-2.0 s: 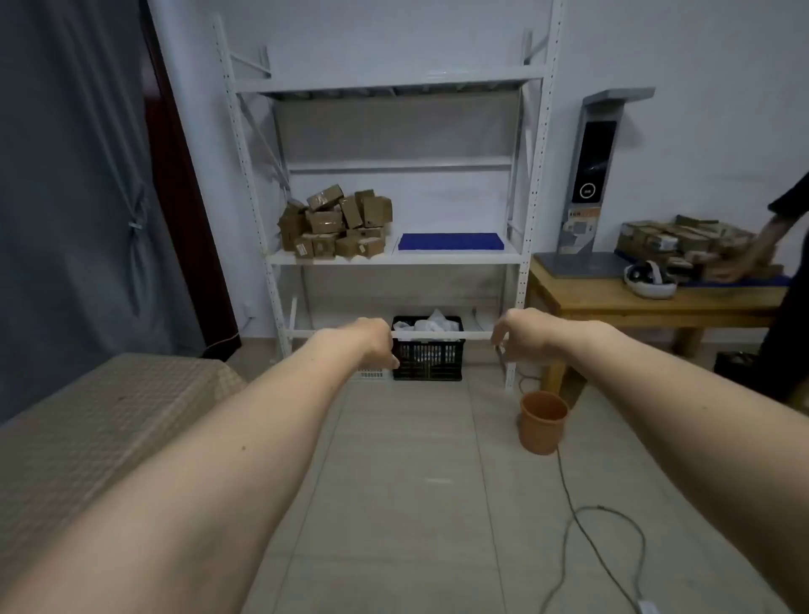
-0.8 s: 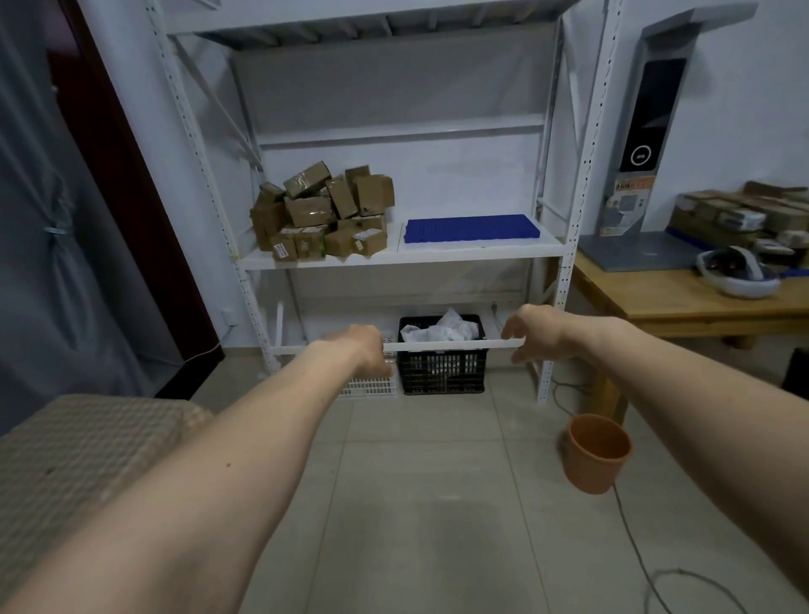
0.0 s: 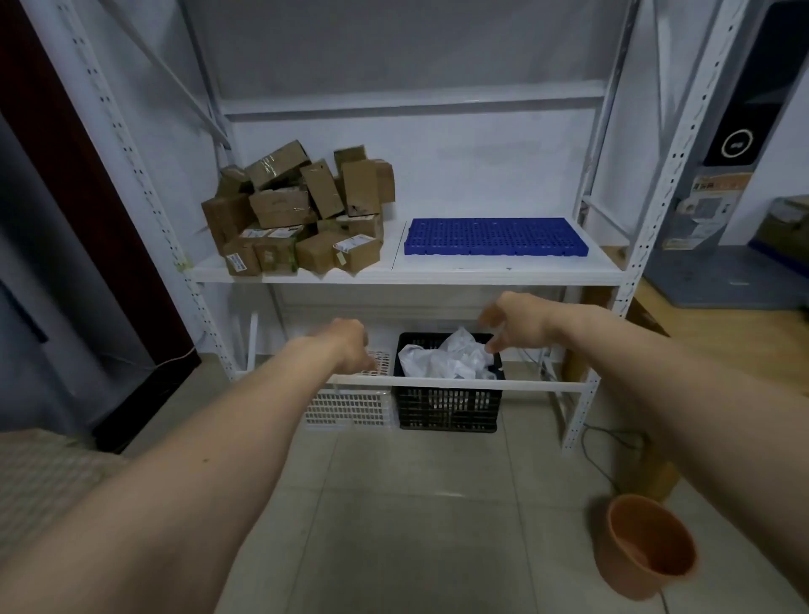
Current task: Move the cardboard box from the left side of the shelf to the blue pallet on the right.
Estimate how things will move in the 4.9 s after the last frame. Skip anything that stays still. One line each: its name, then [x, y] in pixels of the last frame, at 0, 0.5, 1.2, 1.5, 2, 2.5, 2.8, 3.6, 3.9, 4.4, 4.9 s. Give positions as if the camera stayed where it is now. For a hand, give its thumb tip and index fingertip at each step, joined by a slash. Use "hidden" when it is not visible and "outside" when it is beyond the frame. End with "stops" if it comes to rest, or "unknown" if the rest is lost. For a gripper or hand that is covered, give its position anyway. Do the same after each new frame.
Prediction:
small brown box with handwritten white label: [362, 187] [362, 187] [362, 187] [362, 187] [363, 185] [365, 178] [367, 198] [400, 190] [438, 195] [498, 195] [549, 201]
left hand: [380, 363]/[366, 346] [372, 265]/[364, 258] [380, 214]/[374, 213] [364, 199]/[349, 194] [350, 152]/[344, 178] [358, 176]/[353, 179] [364, 206]/[362, 202] [398, 196]/[398, 196] [433, 207]/[437, 205] [493, 199]/[496, 202] [542, 207]/[543, 208]
right hand: [485, 348]/[476, 322] [441, 257]/[439, 247] [412, 210]/[410, 207] [395, 197]/[401, 202] [373, 157]/[376, 170] [372, 171]/[371, 170] [376, 202]/[371, 191] [405, 192]/[405, 196] [443, 199]/[445, 200] [510, 191]/[509, 193] [570, 200]/[559, 198]

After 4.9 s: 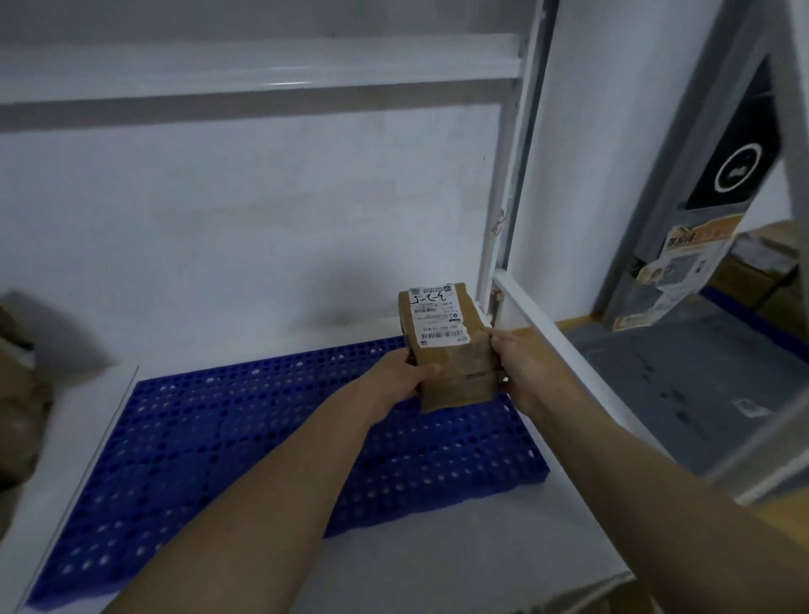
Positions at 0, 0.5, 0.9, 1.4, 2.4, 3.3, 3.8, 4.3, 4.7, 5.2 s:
small brown box with handwritten white label: [450, 346] [452, 351] [462, 349] [464, 347] hidden hidden hidden hidden hidden [472, 339]
left hand: [438, 370]/[438, 357] [440, 353]/[439, 355] [457, 351]/[450, 347] [419, 348]/[393, 333] outside outside outside outside outside outside
right hand: [499, 345]/[471, 335] [499, 339]/[489, 354] [501, 327]/[482, 342] [472, 322]/[474, 311] outside outside outside outside outside outside

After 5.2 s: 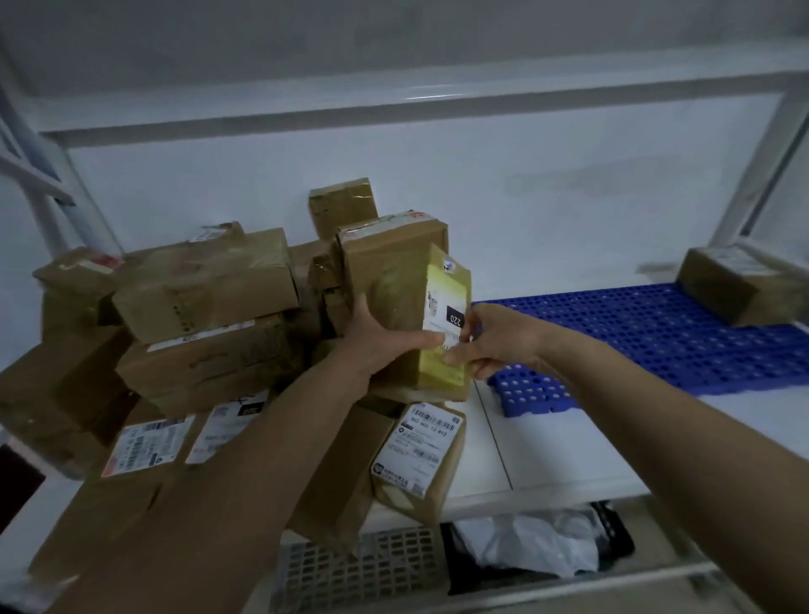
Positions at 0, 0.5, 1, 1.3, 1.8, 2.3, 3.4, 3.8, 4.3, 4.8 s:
narrow yellow-taped box with 220 label: [421, 324] [504, 335] [638, 326] [675, 318] [681, 300] [674, 300] [693, 293] stops
left hand: [448, 340]/[381, 293] [536, 335]/[496, 336] [681, 297]/[655, 313] [719, 289]/[703, 300] [719, 280]/[697, 277] [713, 275]/[687, 269] [607, 326]/[581, 310] [510, 354]/[486, 343] [309, 472]/[284, 448] [216, 537]/[213, 510]
right hand: [443, 364]/[450, 346] [534, 332]/[545, 323] [694, 291]/[689, 290] [760, 294]/[748, 296] [763, 280]/[740, 268] [742, 279]/[728, 265] [635, 312]/[614, 286] [537, 347]/[510, 320] [337, 449]/[315, 421] [244, 515]/[242, 475]

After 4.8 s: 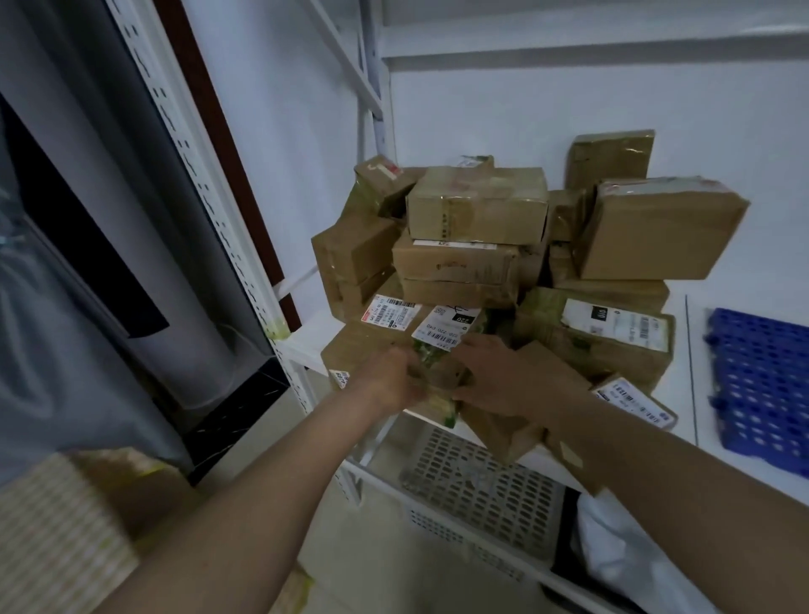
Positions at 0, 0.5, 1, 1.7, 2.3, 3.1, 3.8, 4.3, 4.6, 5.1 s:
wide flat cardboard box with red-printed tape: [477, 204] [473, 207] [478, 209] [601, 179] outside outside outside outside outside outside
left hand: [424, 392]/[424, 374] [450, 251]/[414, 210] [446, 166]/[438, 191] [506, 194]/[500, 185] [786, 295]/[780, 284] [793, 344]/[763, 327] [774, 321]/[757, 351] [787, 315]/[751, 337] [768, 342]/[731, 327] [628, 387]/[600, 369]
right hand: [447, 387]/[449, 360] [514, 244]/[544, 212] [532, 224]/[545, 200] [704, 232]/[736, 202] outside outside outside outside outside [674, 382]/[652, 342]

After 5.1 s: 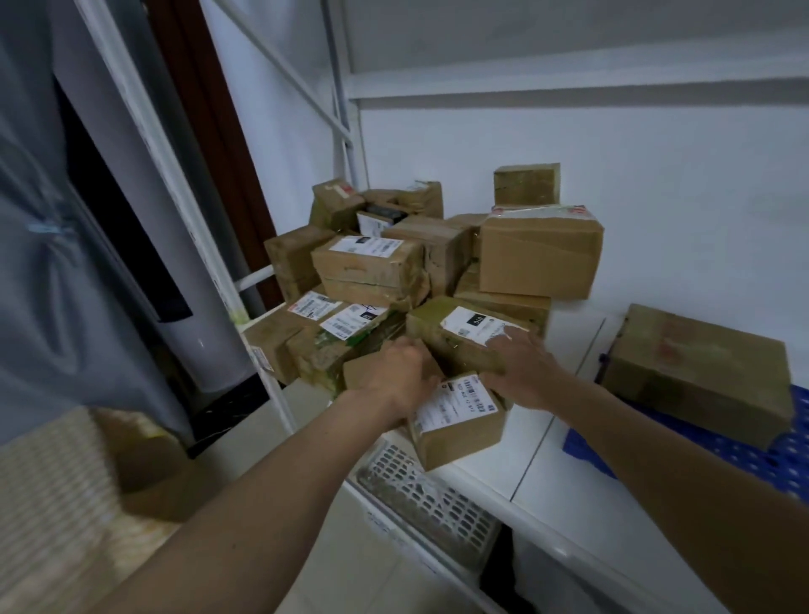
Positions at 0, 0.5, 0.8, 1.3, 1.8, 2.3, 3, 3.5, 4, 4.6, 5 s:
plain brown cardboard box: [369, 373] [369, 373] [369, 373] [391, 380] [402, 364] [482, 342] outside [709, 448] [649, 417] [657, 415] [652, 423]
left hand: [436, 373]/[429, 359] [346, 355]/[343, 315] [319, 357]/[323, 317] [373, 407]/[381, 342] [383, 386]/[391, 324] [466, 369]/[482, 276] [754, 556]/[756, 414] [662, 469]/[684, 362] [623, 453]/[608, 385] [620, 427]/[609, 371] [473, 392]/[468, 348]
right hand: [477, 373]/[482, 342] [395, 344]/[401, 333] [355, 350]/[374, 326] [386, 381]/[411, 350] [408, 391]/[443, 344] [481, 362]/[523, 328] outside [725, 478]/outside [661, 404]/[728, 424] [667, 400]/[737, 393] [525, 396]/[547, 359]

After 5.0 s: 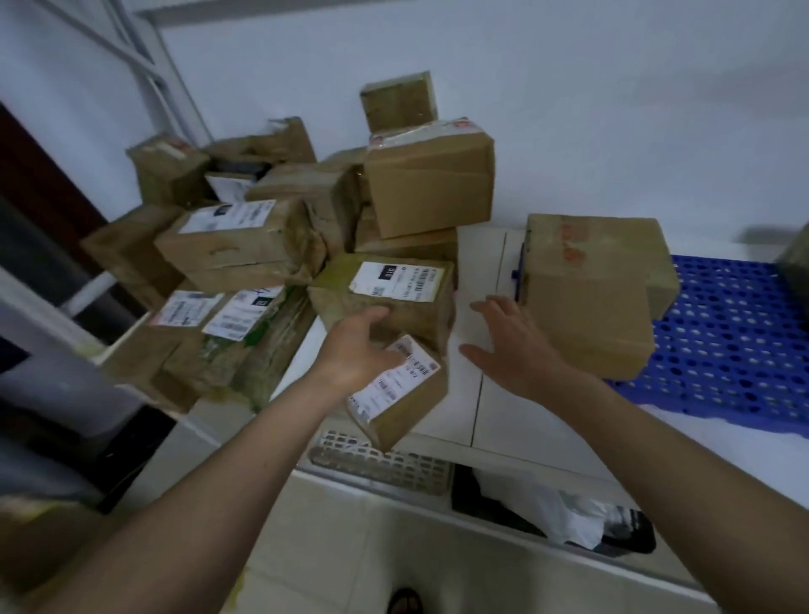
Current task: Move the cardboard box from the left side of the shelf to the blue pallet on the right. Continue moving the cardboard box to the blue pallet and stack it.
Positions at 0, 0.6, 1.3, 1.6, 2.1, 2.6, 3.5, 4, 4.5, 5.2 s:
long taped box with 010 label: [384, 296] [376, 296] [400, 236] [465, 208] outside outside outside outside outside outside
left hand: [406, 356]/[387, 309] [347, 316]/[316, 284] [351, 249]/[355, 229] [402, 233]/[416, 204] [686, 363]/[695, 322] outside outside outside outside outside/[801, 332]
right hand: [460, 345]/[471, 298] [401, 304]/[419, 295] [470, 235]/[474, 224] [569, 221]/[574, 198] outside outside outside outside outside outside

